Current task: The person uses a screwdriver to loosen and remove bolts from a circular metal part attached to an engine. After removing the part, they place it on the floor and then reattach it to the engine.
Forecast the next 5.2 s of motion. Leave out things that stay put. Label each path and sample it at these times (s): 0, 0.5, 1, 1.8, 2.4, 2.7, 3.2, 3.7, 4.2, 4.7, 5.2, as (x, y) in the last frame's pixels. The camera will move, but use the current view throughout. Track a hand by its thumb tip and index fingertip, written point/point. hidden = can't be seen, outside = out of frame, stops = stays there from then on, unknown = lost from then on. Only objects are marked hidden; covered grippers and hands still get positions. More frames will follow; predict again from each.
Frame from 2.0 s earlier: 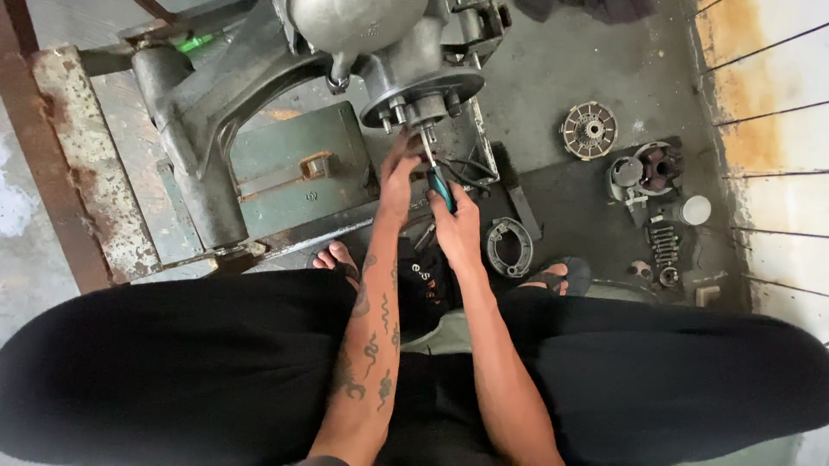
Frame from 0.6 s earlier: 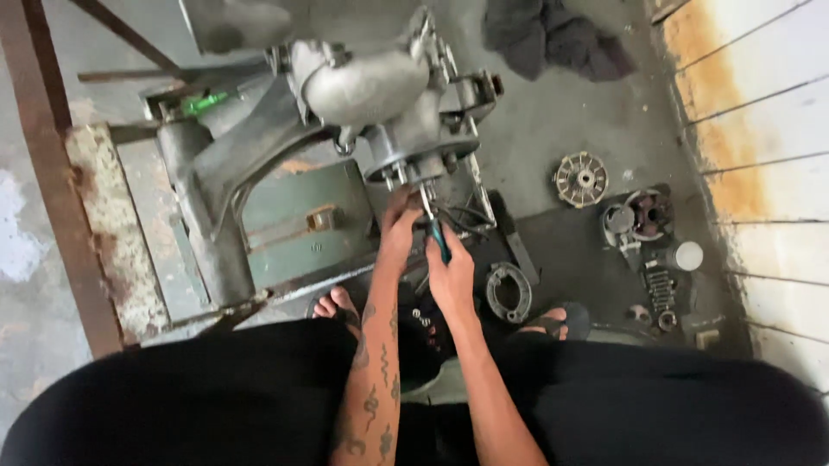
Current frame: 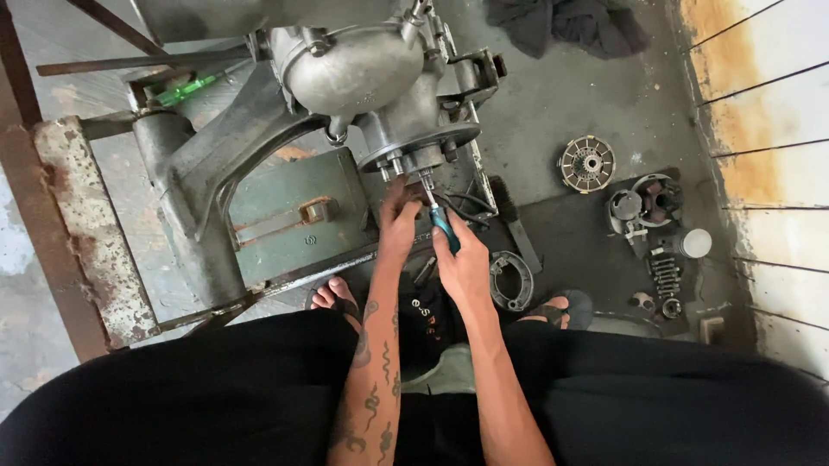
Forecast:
left hand: (415, 199)/(407, 170) (427, 202)/(416, 179) (418, 193)/(404, 170) (427, 193)/(424, 181) (417, 185)/(409, 168) (414, 186)/(407, 169) (416, 187)/(412, 172) (411, 190)/(402, 171) stops
right hand: (439, 228)/(448, 209) (438, 227)/(445, 206) (446, 221)/(437, 225) (441, 250)/(446, 240) (460, 231)/(446, 251) (456, 233)/(442, 256) (470, 228)/(455, 243) (452, 238)/(454, 246) (456, 235)/(444, 255) (458, 233)/(445, 255) (449, 233)/(448, 245)

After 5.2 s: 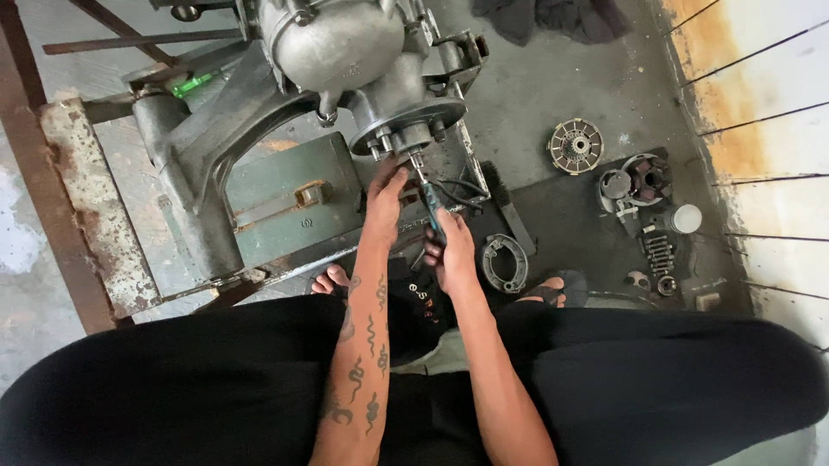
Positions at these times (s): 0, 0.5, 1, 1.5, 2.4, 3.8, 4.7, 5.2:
left hand: (402, 167)/(394, 154) (405, 167)/(396, 154) (408, 166)/(393, 157) (402, 167)/(393, 155) (409, 166)/(400, 152) (421, 174)/(419, 167) (406, 168)/(394, 154) (403, 170)/(394, 151)
right hand: (438, 205)/(437, 219) (435, 209)/(433, 221) (437, 206)/(427, 225) (442, 205)/(439, 216) (446, 207)/(428, 222) (439, 199)/(420, 205) stops

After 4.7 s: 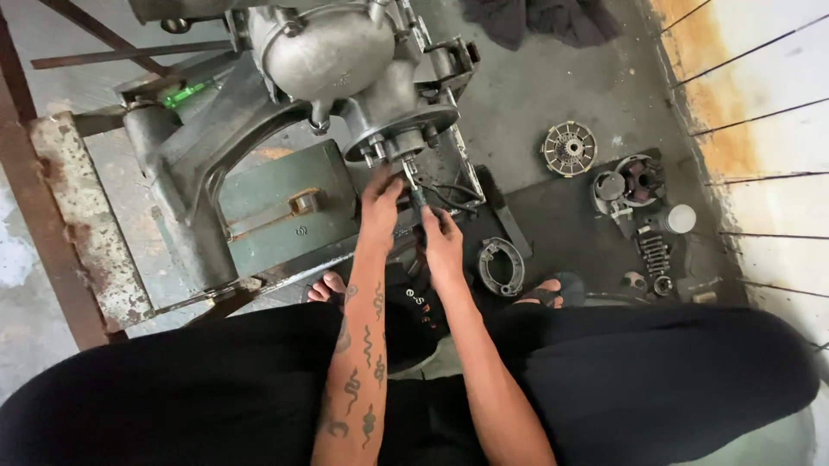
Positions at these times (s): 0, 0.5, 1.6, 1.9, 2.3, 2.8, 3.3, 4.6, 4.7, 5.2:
teal and black handled screwdriver: (417, 195) (416, 195) (406, 209) (406, 196) (408, 195) (408, 197) (408, 199) (422, 195) stops
left hand: (400, 176)/(388, 162) (398, 178)/(388, 160) (391, 183)/(381, 159) (391, 180)/(381, 152) (390, 177)/(381, 150) (390, 173)/(382, 147) (401, 179)/(379, 150) (409, 177)/(405, 154) (409, 180)/(406, 162) (406, 180)/(391, 157)
right hand: (426, 209)/(422, 211) (424, 210)/(418, 216) (410, 236)/(419, 228) (409, 223)/(419, 213) (412, 216)/(418, 210) (423, 200)/(418, 221) (423, 207)/(411, 222) (421, 208)/(424, 211) stops

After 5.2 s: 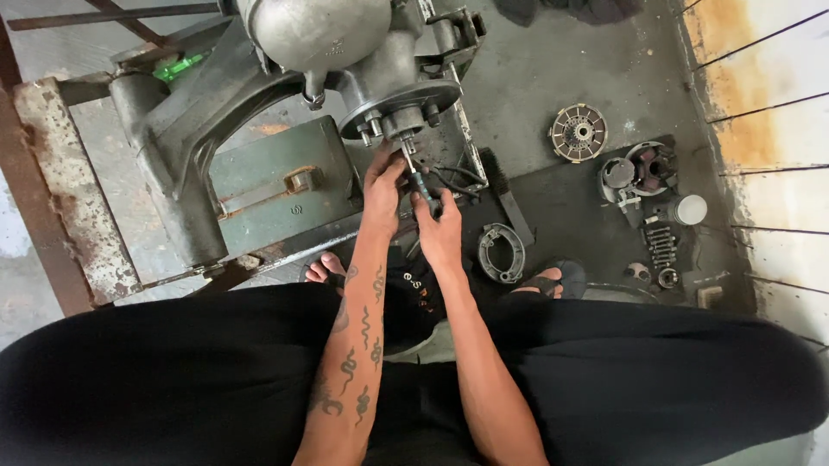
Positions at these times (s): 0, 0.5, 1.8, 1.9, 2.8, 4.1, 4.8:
teal and black handled screwdriver: (417, 180) (413, 185) (414, 176) (413, 176) (441, 161) (441, 165) (438, 155)
left hand: (402, 161)/(388, 137) (402, 159)/(394, 137) (406, 167)/(411, 162) (405, 168)/(412, 160) (439, 166)/(428, 139) (428, 156)/(424, 134) (432, 154)/(425, 134)
right hand: (416, 192)/(422, 192) (420, 187)/(416, 203) (411, 165)/(431, 179) (421, 181)/(417, 192) (442, 177)/(447, 174) (451, 164)/(444, 182) (452, 155)/(441, 183)

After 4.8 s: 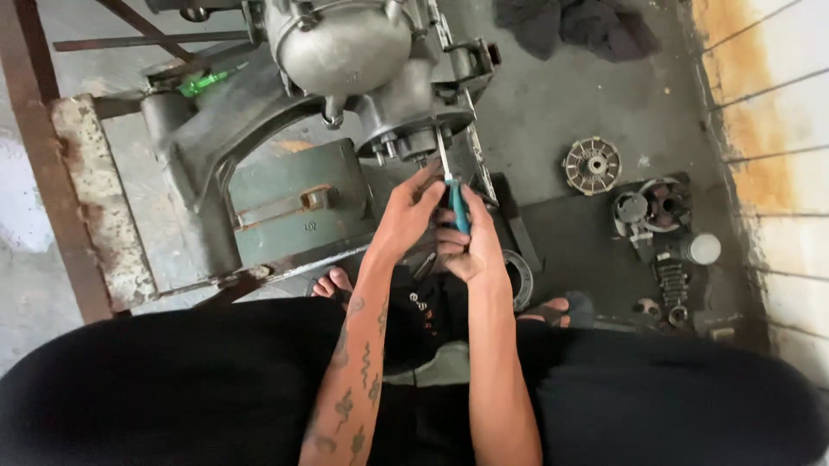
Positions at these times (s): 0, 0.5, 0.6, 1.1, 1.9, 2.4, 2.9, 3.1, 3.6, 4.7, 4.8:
teal and black handled screwdriver: (451, 183) (448, 186) (448, 191) (425, 218) (418, 221) (416, 216) (411, 205) (408, 199) stops
left hand: (444, 182)/(438, 161) (419, 193)/(425, 182) (397, 196)/(402, 187) (370, 198)/(368, 189) (364, 185)/(370, 172) (368, 178)/(370, 160) (386, 190)/(382, 159) (394, 186)/(384, 150) (396, 184)/(385, 153) stops
right hand: (464, 183)/(451, 209) (443, 202)/(449, 205) (451, 206)/(452, 209) (431, 229)/(434, 229) (425, 233)/(423, 238) (425, 232)/(426, 236) (414, 223)/(416, 219) (410, 221)/(412, 213) (415, 214)/(414, 210) (422, 207)/(415, 218) (419, 202)/(414, 216)

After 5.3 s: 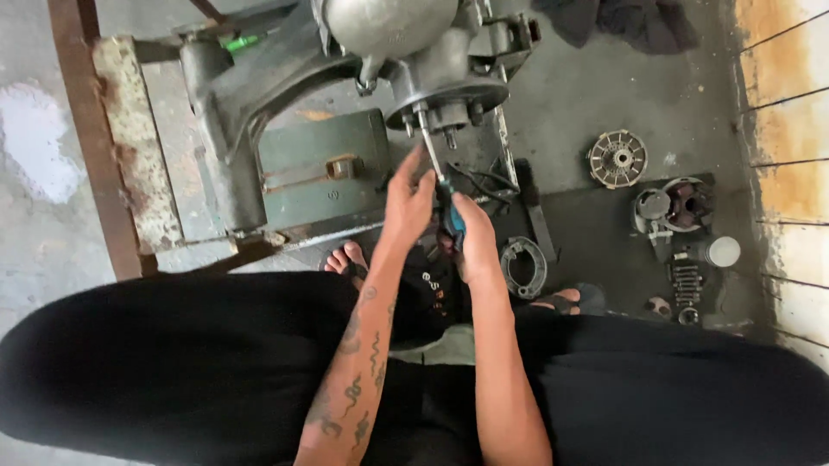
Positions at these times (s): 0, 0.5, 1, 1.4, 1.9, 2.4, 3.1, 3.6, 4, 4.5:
teal and black handled screwdriver: (442, 183) (445, 241) (416, 243) (437, 247) (449, 243) (460, 261) (457, 255) (461, 259) (465, 264) (473, 258)
left hand: (430, 172)/(419, 143) (417, 279)/(417, 270) (406, 257)/(405, 261) (399, 257)/(395, 256) (423, 260)/(419, 250) (428, 264)/(423, 267) (449, 254)/(433, 260) (450, 264)/(446, 263) (454, 252)/(452, 254) (484, 252)/(486, 253)
right hand: (455, 194)/(450, 210) (441, 249)/(455, 244) (421, 245)/(440, 238) (442, 255)/(458, 248) (450, 253)/(465, 247) (456, 274)/(466, 270) (454, 265)/(465, 261) (455, 267)/(465, 263) (474, 260)/(481, 260) (535, 268)/(558, 265)

